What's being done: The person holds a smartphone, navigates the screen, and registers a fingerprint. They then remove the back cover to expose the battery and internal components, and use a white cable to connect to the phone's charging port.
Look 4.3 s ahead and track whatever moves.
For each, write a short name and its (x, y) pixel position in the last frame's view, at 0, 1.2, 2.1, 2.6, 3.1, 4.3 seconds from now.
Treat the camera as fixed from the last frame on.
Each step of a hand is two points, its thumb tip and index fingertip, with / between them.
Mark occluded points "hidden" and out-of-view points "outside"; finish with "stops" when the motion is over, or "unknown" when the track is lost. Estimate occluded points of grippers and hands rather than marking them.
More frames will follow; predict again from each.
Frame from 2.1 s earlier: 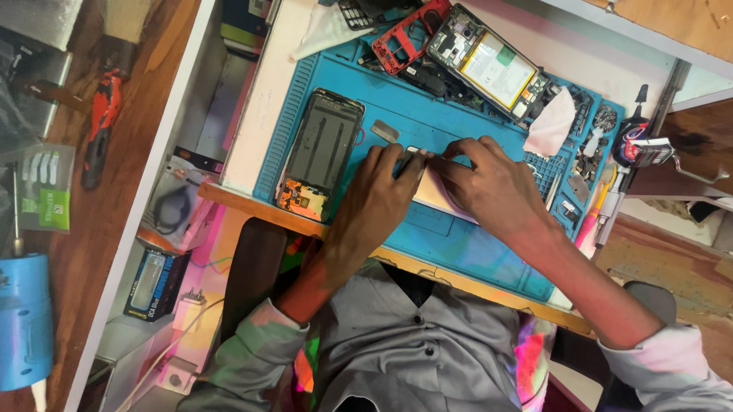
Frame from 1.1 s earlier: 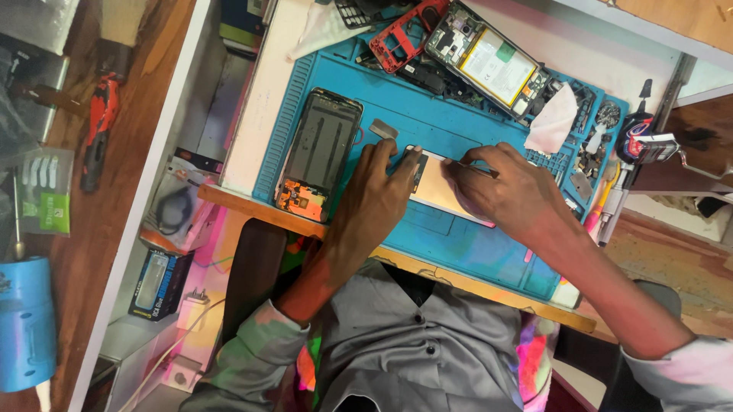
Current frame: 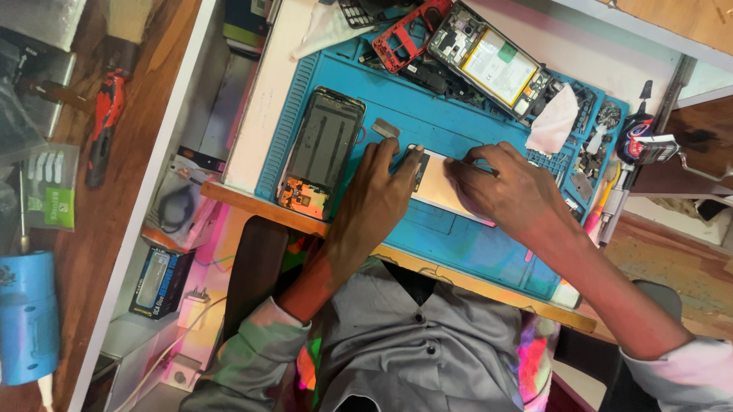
thin roll of adhesive tape: (480, 191) (499, 203) (498, 202) (514, 210) (530, 209) (531, 212)
left hand: (407, 175)/(415, 147) (416, 183)/(439, 152) (426, 187)/(440, 156) (452, 199)/(463, 162) (453, 198)/(465, 161) (466, 207)/(483, 168)
right hand: (461, 177)/(451, 166) (497, 203)/(473, 178) (485, 198)/(476, 180) (500, 196)/(489, 179) (524, 205)/(500, 186) (522, 208)/(503, 189)

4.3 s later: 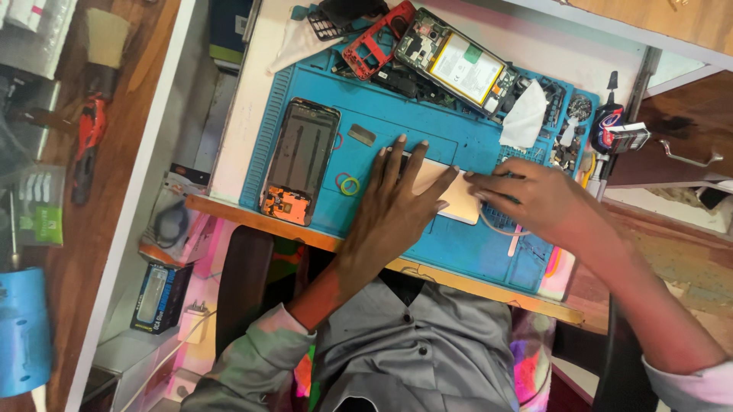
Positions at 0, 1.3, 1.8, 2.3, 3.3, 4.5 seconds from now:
thin roll of adhesive tape: (506, 207) (514, 208) (514, 209) (514, 208) (520, 211) (524, 214)
left hand: (443, 206)/(455, 167) (442, 206)/(453, 166) (443, 206)/(453, 168) (442, 207)/(454, 168) (484, 191)/(466, 195) (491, 181)/(469, 200)
right hand: (498, 204)/(477, 187) (522, 202)/(491, 186) (523, 202)/(490, 187) (524, 202)/(493, 185) (509, 181)/(517, 181) (505, 194)/(506, 181)

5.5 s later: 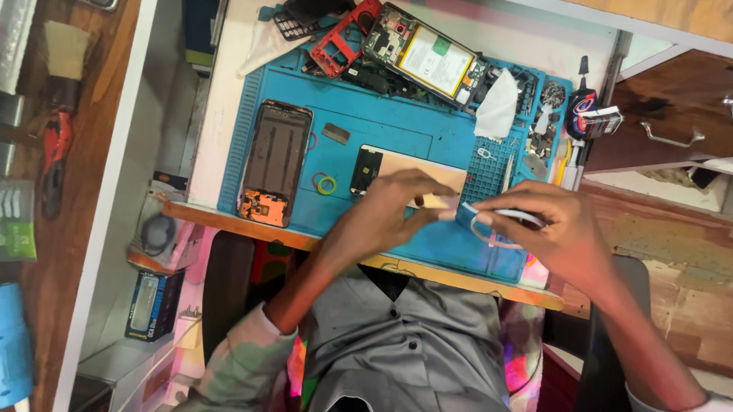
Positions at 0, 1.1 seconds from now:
thin roll of adhesive tape: (505, 227) (464, 223)
left hand: (445, 215)/(451, 195) (416, 221)/(411, 219)
right hand: (487, 221)/(481, 205) (443, 227)/(441, 211)

